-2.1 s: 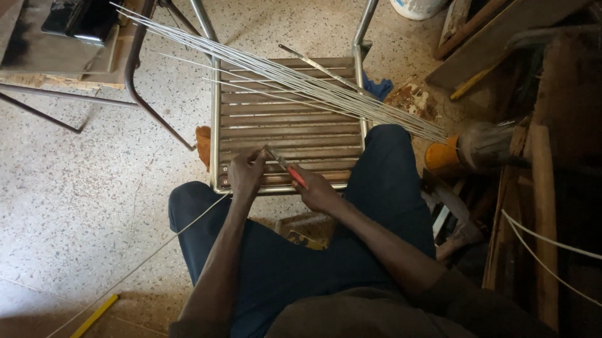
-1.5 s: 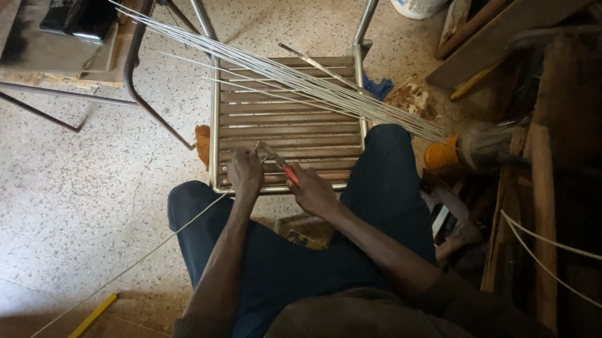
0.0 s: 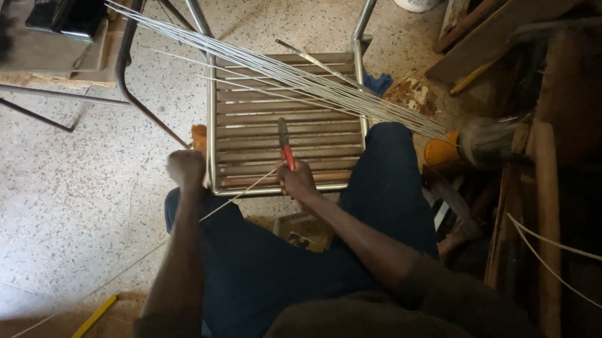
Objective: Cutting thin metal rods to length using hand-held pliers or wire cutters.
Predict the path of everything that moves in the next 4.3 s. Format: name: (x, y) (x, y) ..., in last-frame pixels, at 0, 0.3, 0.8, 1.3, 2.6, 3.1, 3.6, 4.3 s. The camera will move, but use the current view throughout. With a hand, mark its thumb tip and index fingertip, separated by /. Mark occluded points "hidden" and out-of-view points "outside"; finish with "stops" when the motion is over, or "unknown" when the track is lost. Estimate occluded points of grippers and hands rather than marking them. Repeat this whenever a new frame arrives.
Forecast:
red-handled pliers: (287, 148) (283, 145) (284, 146) (290, 145) (284, 170) stops
long thin metal rod: (155, 250) (157, 248) (150, 248) (168, 244) (136, 233) (136, 233) (135, 236) (135, 240)
left hand: (194, 157)/(197, 163) (186, 146)/(186, 150) (191, 151)/(197, 152) (255, 171)/(254, 177) (257, 169)/(261, 170) (259, 170)/(262, 166) (259, 170)/(262, 166) (268, 165)/(270, 166)
right hand: (279, 169)/(276, 171) (277, 169)/(274, 169) (277, 164)/(276, 169) (283, 162)/(283, 166) (285, 188)/(286, 192) stops

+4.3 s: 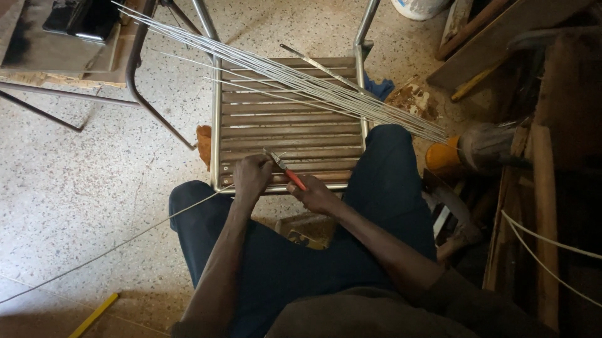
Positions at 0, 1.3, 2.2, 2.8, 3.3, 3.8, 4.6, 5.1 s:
long thin metal rod: (141, 234) (143, 239) (139, 241) (140, 245) (139, 241) (141, 234) (151, 256) (138, 239)
left hand: (271, 164)/(273, 165) (269, 162)/(267, 166) (267, 163)/(267, 163) (258, 166)/(261, 162) (258, 167)/(261, 163) (256, 163)/(256, 161) (259, 164)/(260, 160) (265, 160)/(261, 155)
right hand: (284, 185)/(287, 191) (282, 193)/(286, 186) (282, 191)/(286, 192) (294, 189)/(288, 185) (289, 194)/(285, 181) (287, 185)/(282, 191) (290, 187)/(287, 189) (294, 193)/(290, 175)

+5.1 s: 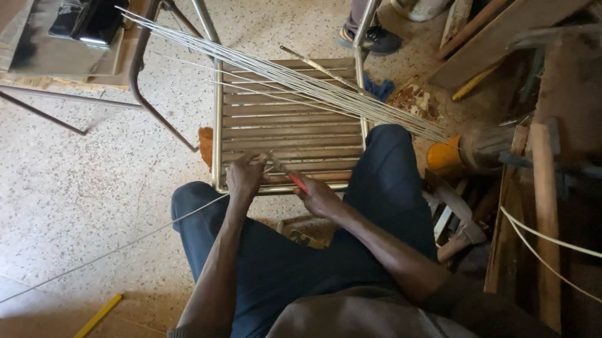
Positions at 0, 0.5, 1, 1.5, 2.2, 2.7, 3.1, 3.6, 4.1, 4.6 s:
long thin metal rod: (141, 238) (141, 236) (154, 242) (154, 226) (150, 241) (148, 242) (146, 243) (145, 231) stops
left hand: (266, 160)/(262, 155) (261, 160)/(260, 162) (191, 154)/(196, 155) (195, 139)/(195, 144) (245, 158)/(247, 166) (254, 159)/(259, 168) (263, 164)/(263, 169) (272, 163)/(267, 166) (270, 166)/(270, 168) (273, 164)/(271, 169)
right hand: (294, 192)/(290, 175) (290, 188)/(284, 180) (290, 185)/(286, 182) (292, 183)/(289, 180) (293, 202)/(283, 188) (291, 195)/(283, 185) (293, 186)/(287, 176) (292, 192)/(281, 175) (292, 189)/(283, 175) (291, 188)/(284, 180)

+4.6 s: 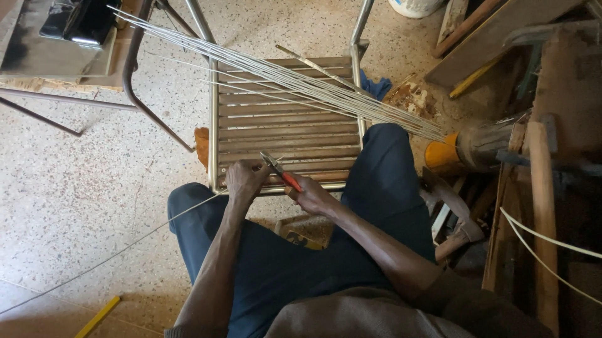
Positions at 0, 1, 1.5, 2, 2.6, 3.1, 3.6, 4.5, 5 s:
long thin metal rod: (141, 238) (143, 239) (144, 239) (140, 228) (157, 253) (164, 231) (161, 254) (148, 235) (143, 235)
left hand: (269, 167)/(267, 171) (268, 169)/(268, 168) (265, 165)/(263, 161) (258, 167)/(258, 162) (260, 160)/(257, 156) (260, 156)/(256, 158) (260, 156)/(256, 154) (238, 159)/(240, 163) (184, 154)/(190, 157)
right hand: (287, 191)/(280, 183) (284, 194)/(286, 195) (284, 186)/(279, 186) (291, 192)/(285, 184) (283, 184)/(278, 187) (293, 191)/(288, 168) (281, 182)/(278, 186) (283, 189)/(276, 184) (288, 186)/(282, 180)

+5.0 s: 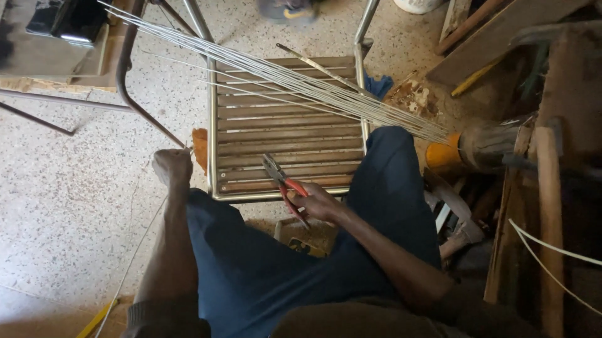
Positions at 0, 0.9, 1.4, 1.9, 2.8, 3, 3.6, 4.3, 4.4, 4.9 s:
long thin metal rod: (140, 242) (161, 247) (157, 261) (145, 254) (137, 256) stops
left hand: (182, 157)/(188, 160) (245, 158)/(247, 165) (262, 171)/(263, 172) (260, 172)/(259, 177) (269, 172)/(269, 172) (269, 173)/(269, 172) (267, 171)/(266, 173) (267, 171)/(265, 174) (267, 172)/(266, 175) (263, 169)/(265, 179)

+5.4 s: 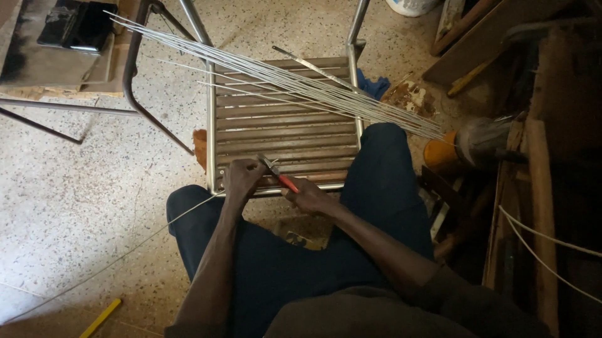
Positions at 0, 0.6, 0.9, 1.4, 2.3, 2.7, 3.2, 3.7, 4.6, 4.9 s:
long thin metal rod: (141, 244) (140, 244) (141, 242) (144, 251) (145, 251) (152, 256) (149, 255) (153, 252) (154, 252) (143, 251)
left hand: (261, 163)/(257, 176) (258, 167)/(257, 177) (257, 165)/(258, 173) (253, 168)/(253, 164) (259, 167)/(258, 166) (254, 163)/(253, 163) (255, 164)/(253, 168) (256, 168)/(255, 171) (257, 167)/(256, 166) (258, 165)/(255, 163)
right hand: (288, 196)/(281, 182) (285, 198)/(285, 196) (283, 197)/(283, 193) (287, 191)/(285, 185) (288, 195)/(283, 181) (282, 189)/(279, 192) (290, 190)/(285, 171) (283, 188)/(283, 187) (287, 187)/(284, 187) (287, 193)/(279, 184)

